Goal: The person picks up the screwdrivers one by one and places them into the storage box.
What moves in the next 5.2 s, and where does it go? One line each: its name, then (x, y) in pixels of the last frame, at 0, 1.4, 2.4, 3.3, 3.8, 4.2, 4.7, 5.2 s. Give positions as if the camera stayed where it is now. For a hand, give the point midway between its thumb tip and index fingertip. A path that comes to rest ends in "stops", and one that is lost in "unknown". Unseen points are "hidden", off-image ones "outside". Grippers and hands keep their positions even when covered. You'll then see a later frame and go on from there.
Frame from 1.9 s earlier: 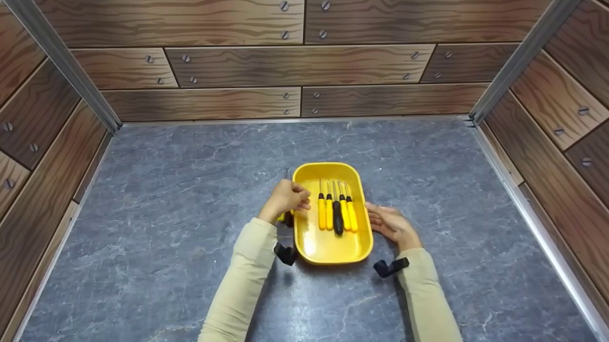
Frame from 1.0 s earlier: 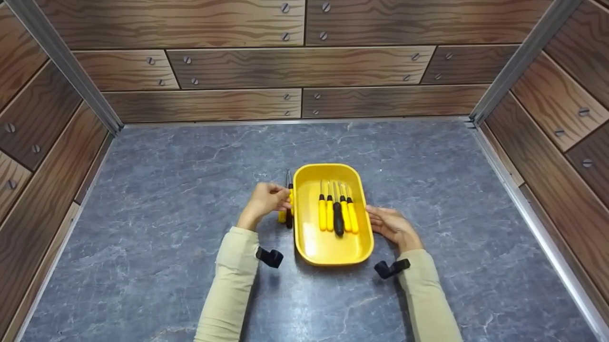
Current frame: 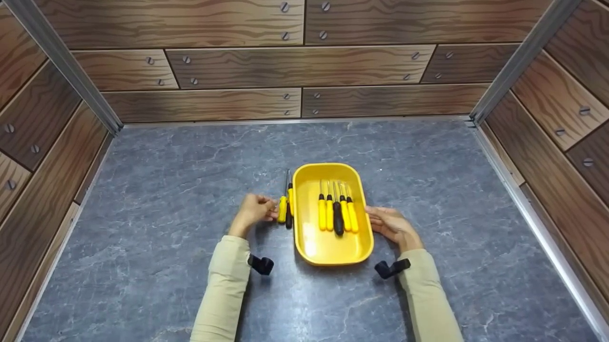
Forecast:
left hand: (285, 208) (283, 212) (288, 212) (293, 212) (294, 214) stops

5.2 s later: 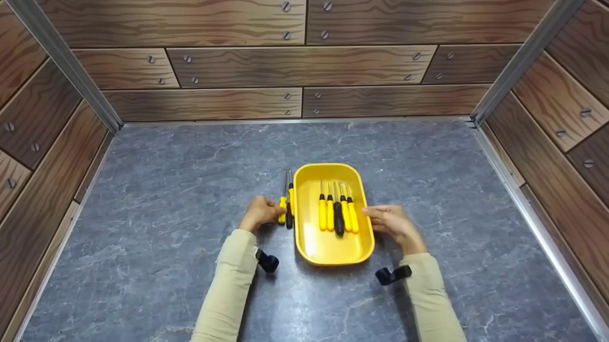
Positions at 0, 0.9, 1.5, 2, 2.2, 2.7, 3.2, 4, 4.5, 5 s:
long yellow-handled screwdriver: (283, 201) (277, 198) (278, 196) (280, 193) (281, 191) (285, 190) (289, 189) (292, 191) stops
left hand: (293, 217) (289, 213) (292, 209) (292, 207) (293, 206) (297, 206) (301, 206) (303, 208) (303, 209) (309, 211)

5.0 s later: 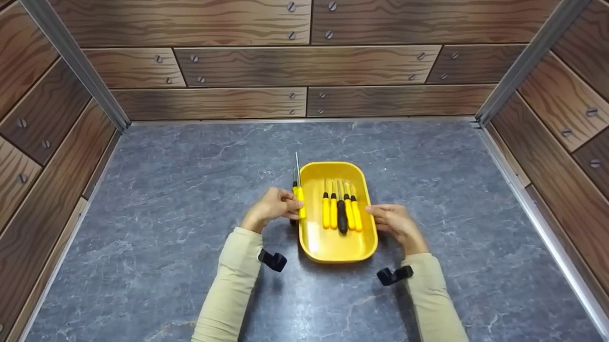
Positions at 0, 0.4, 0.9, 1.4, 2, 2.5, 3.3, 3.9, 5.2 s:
long yellow-handled screwdriver: (300, 191) (310, 195) (315, 197) (320, 200) (320, 201) (320, 201) (321, 203) (322, 206) (321, 214)
left hand: (312, 209) (319, 215) (322, 216) stops

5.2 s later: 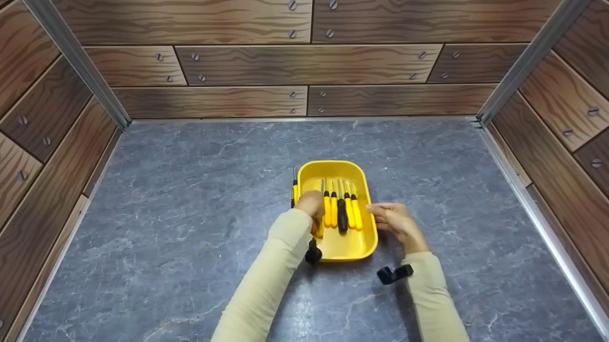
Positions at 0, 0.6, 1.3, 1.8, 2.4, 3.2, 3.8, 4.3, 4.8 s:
left hand: (325, 218) (321, 220) (322, 207) (318, 199) (303, 200) (298, 213) (303, 217) stops

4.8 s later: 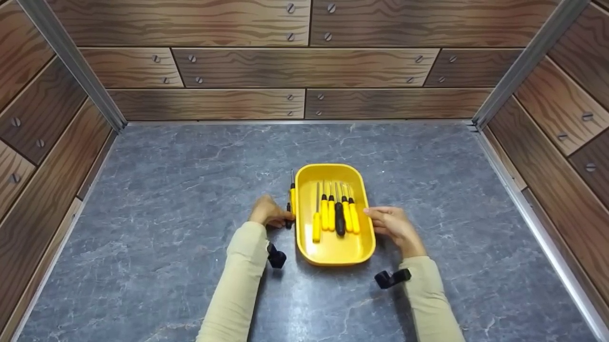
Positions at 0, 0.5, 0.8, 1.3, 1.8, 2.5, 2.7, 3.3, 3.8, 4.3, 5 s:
small black screwdriver: (288, 213) (287, 212) (285, 212) (283, 210) (283, 202) (289, 194) (290, 193) (296, 190) (300, 186) (306, 185) (311, 186)
left hand: (299, 220) (297, 217) (294, 217) (292, 215) (294, 211) (300, 204) (301, 203) (307, 200) (312, 197) (317, 197) (320, 196)

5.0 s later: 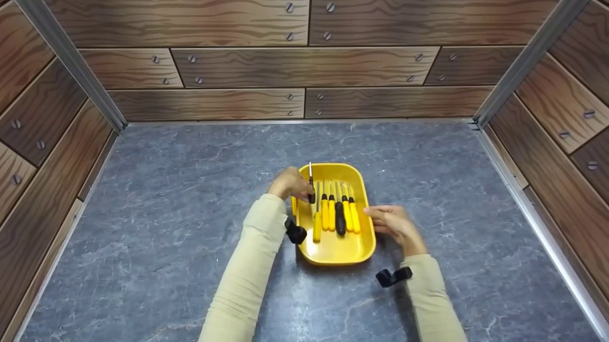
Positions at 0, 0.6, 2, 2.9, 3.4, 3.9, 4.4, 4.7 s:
small black screwdriver: (311, 185) (313, 191) (316, 207) stops

